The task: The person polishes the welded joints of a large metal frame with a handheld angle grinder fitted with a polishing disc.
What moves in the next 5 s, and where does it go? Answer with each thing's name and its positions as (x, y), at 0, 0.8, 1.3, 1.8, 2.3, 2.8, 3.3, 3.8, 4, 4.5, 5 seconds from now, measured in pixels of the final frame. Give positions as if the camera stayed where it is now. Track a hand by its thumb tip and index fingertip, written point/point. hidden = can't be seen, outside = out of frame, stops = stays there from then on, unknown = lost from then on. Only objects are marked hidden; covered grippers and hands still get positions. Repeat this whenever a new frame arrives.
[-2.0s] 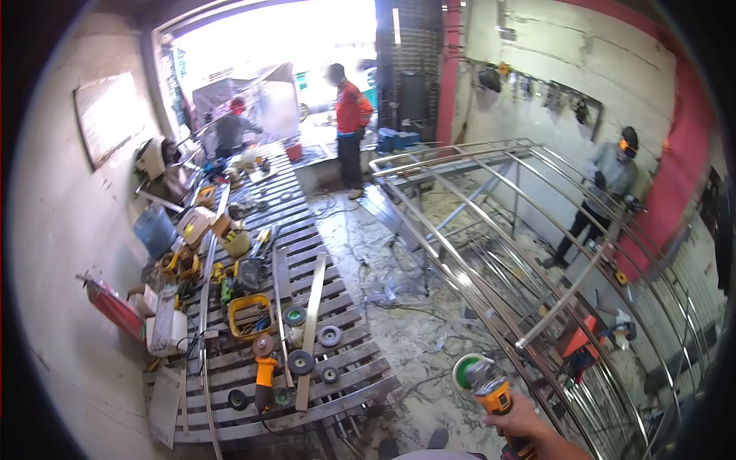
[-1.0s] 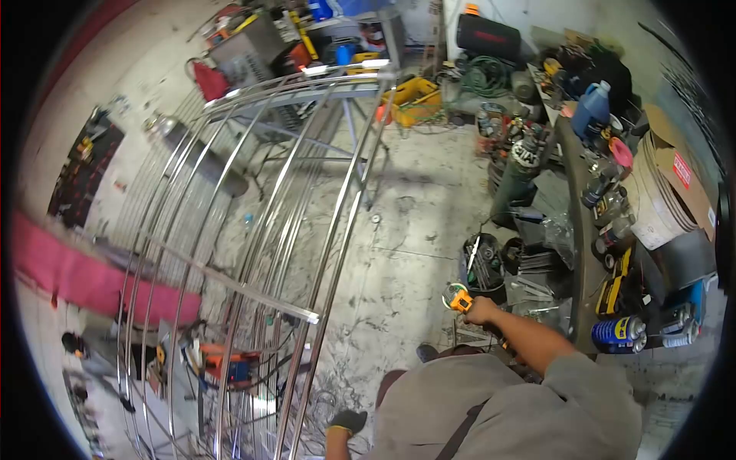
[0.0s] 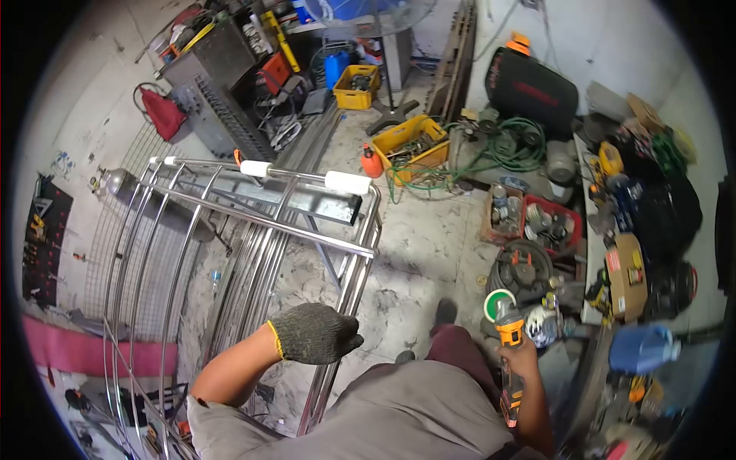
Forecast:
yellow cordless angle grinder with green polishing disc: (511, 343) (461, 104) (375, 64) (275, 82) (218, 99) (185, 110) (165, 130) (147, 134) (151, 133) (158, 135) (157, 158)
left hand: (357, 342)/(341, 336) (357, 126)/(354, 136) (312, 58)/(313, 57) (266, 93)/(264, 94) (223, 104)/(224, 109) (197, 126)/(191, 137) (189, 136)/(185, 142) (176, 121)/(168, 127) (186, 114)/(177, 118) (176, 123)/(170, 130) (156, 153)/(158, 154)
right hand: (497, 349)/(506, 341) (458, 113)/(459, 109) (370, 68)/(374, 68) (272, 75)/(276, 83) (213, 96)/(213, 105) (182, 105)/(182, 115) (162, 124)/(166, 134) (142, 129)/(146, 139) (142, 131)/(153, 139) (160, 131)/(159, 142) (160, 150)/(158, 164)

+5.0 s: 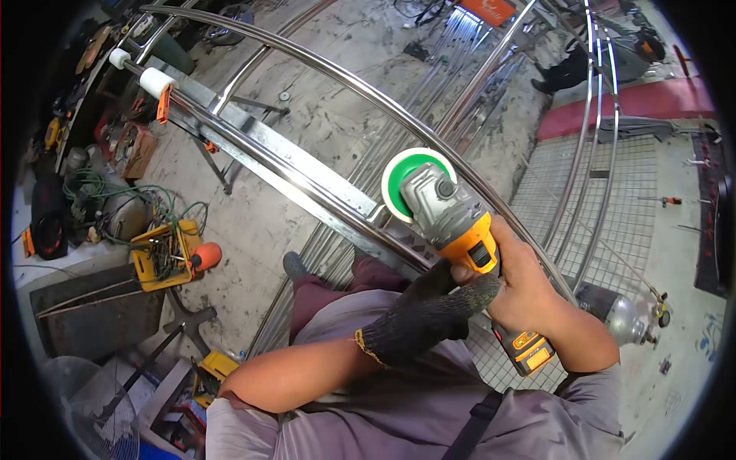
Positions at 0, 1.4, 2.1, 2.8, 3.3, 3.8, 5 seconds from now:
yellow cordless angle grinder with green polishing disc: (474, 253) (427, 322) (487, 292) (463, 256) (448, 266) (457, 258) (457, 246)
green polishing compound bar: hidden (398, 365) (462, 336) (457, 303) (445, 310) (463, 311) (451, 291)
left hand: (479, 277)/(480, 287) (430, 325)/(441, 314) (486, 291)/(492, 282) (463, 247)/(469, 237) (453, 272)/(465, 250) (470, 263)/(475, 248) (433, 220)/(452, 197)
right hand: (453, 278)/(464, 227) (404, 350)/(438, 284) (480, 322)/(494, 256) (454, 273)/(454, 230) (420, 278)/(434, 247) (446, 277)/(446, 238) (433, 253)/(438, 224)

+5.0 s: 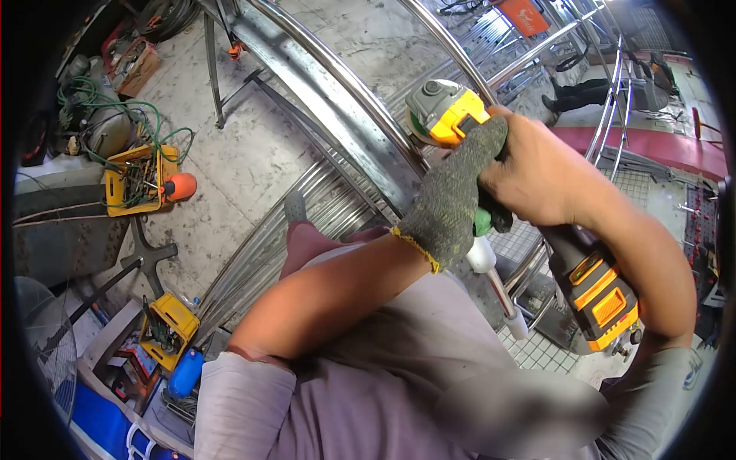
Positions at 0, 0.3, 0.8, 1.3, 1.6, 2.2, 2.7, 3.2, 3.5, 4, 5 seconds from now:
yellow cordless angle grinder with green polishing disc: (501, 168) (497, 174) (497, 184) (490, 190) (490, 185) (520, 204) (504, 202) (504, 201) (494, 191) (516, 215) (532, 243)
green polishing compound bar: (482, 221) (486, 234) (482, 236) (479, 238) (478, 240) (486, 251) (476, 242) (467, 233) (461, 228) (448, 257) (383, 141)
left hand: (481, 136)/(498, 125) (488, 145)/(505, 145) (501, 201)/(507, 183) (489, 203)/(492, 188) (492, 199)/(493, 178) (510, 205)/(507, 192) (484, 213)/(495, 181) (493, 202)/(491, 180) (465, 161)/(466, 149) (474, 193)/(474, 208) (371, 140)/(376, 116)
right hand: (485, 160)/(486, 141) (489, 176)/(494, 144) (481, 196)/(494, 153) (478, 204)/(493, 157) (481, 202)/(494, 149) (507, 217)/(517, 168) (495, 217)/(501, 167) (494, 215)/(498, 167) (485, 203)/(492, 162) (507, 229)/(514, 187) (508, 275)/(506, 211)

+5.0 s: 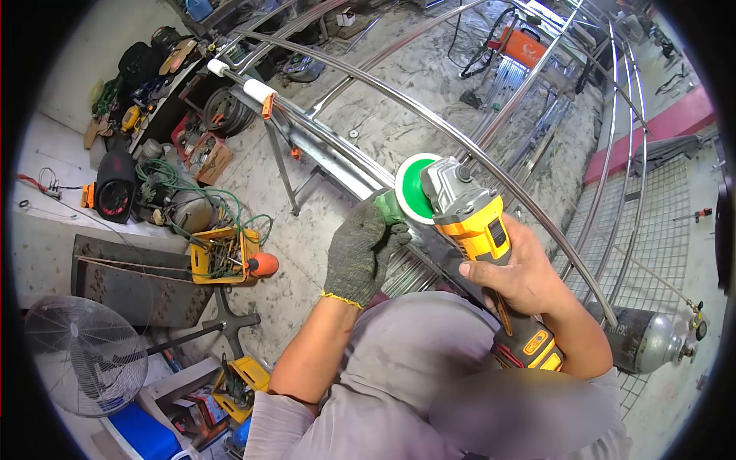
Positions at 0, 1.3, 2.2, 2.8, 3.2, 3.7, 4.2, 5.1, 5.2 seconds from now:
yellow cordless angle grinder with green polishing disc: (485, 247) (487, 236) (472, 234) (486, 240) (480, 245) (497, 251) (507, 245) (404, 201) (389, 186)
green polishing compound bar: (389, 208) (435, 294) hidden hidden hidden hidden (496, 283) (433, 255) (427, 252)
left hand: (376, 208)/(385, 193) (450, 255)/(457, 271) (481, 221)/(482, 223) (494, 242)/(495, 233) (487, 236)/(489, 229) (502, 245)/(509, 243) (506, 221)/(529, 241) (404, 208)/(408, 180) (392, 196)/(392, 163)
right hand: (464, 271)/(464, 232) (472, 242)/(488, 207) (458, 244)/(464, 214) (477, 255)/(489, 212) (473, 260)/(485, 216) (487, 263)/(497, 224) (490, 244)/(491, 241) (388, 202)/(398, 185) (371, 185)/(383, 172)

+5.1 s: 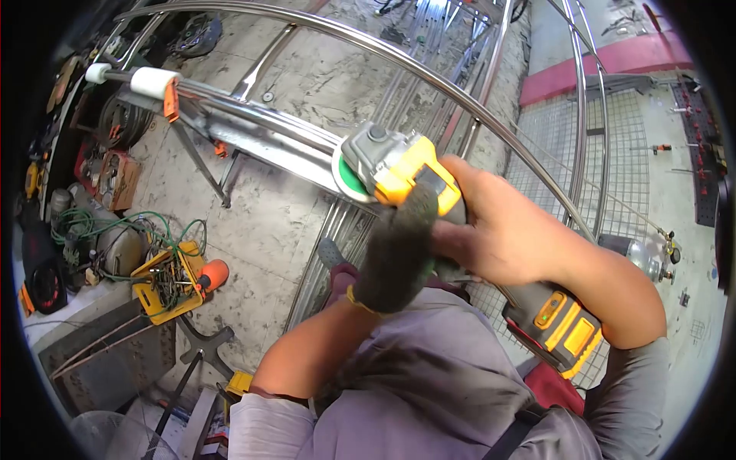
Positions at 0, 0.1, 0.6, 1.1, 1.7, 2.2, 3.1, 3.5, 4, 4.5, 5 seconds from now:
yellow cordless angle grinder with green polishing disc: (451, 219) (423, 198) (457, 219) (328, 199) (449, 262) (641, 308) (610, 309) (623, 294) (634, 260) (641, 267) (633, 273)
green polishing compound bar: (484, 270) (476, 268) (431, 260) hidden hidden hidden hidden (508, 205) (587, 198) (612, 230) (608, 245)
left hand: (446, 223)/(441, 181) (427, 210)/(411, 157) (429, 190)/(449, 189) (284, 186)/(336, 141) (428, 249)/(446, 217) (501, 247)/(511, 233) (492, 258)/(512, 228) (521, 180)/(511, 165) (596, 201)/(579, 181) (618, 236)/(607, 217) (609, 253)/(608, 232)
right hand: (440, 232)/(432, 192) (406, 209)/(404, 174) (429, 228)/(435, 192) (314, 218)/(330, 158) (444, 287)/(455, 222) (644, 299)/(637, 292) (613, 299)/(606, 298) (629, 292)/(623, 281) (640, 258)/(628, 245) (647, 268)/(632, 257) (639, 274)/(625, 266)

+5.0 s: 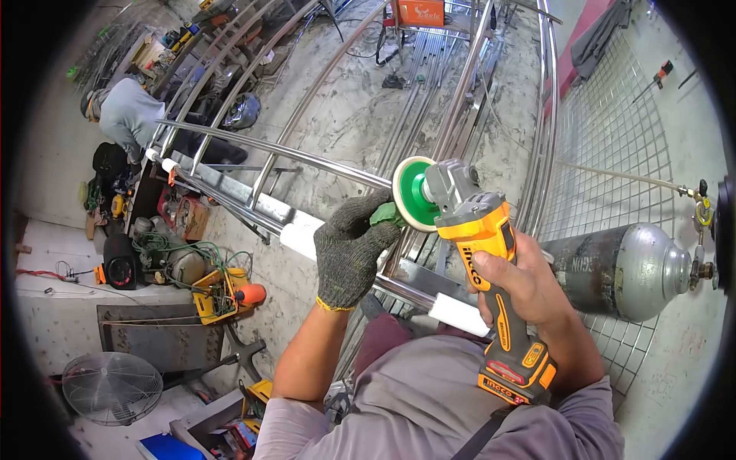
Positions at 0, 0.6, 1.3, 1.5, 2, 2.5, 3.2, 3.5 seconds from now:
yellow cordless angle grinder with green polishing disc: (485, 260) (483, 272) (431, 273) (425, 277) (434, 298) (431, 292) (440, 281) (444, 277)
green polishing compound bar: (386, 214) (336, 267) hidden hidden hidden hidden hidden hidden
left hand: (395, 227)/(385, 195) (330, 265)/(348, 260) (446, 261)/(460, 241) (442, 268)/(456, 245) (458, 315)/(470, 281) (464, 311)/(470, 275) (445, 291)/(461, 266) (445, 284)/(463, 264)
right hand: (478, 257)/(468, 249) (457, 279)/(464, 254) (387, 295)/(409, 264) (382, 298)/(405, 269) (414, 310)/(422, 279) (411, 306)/(417, 271) (416, 294)/(423, 265) (410, 299)/(418, 269)

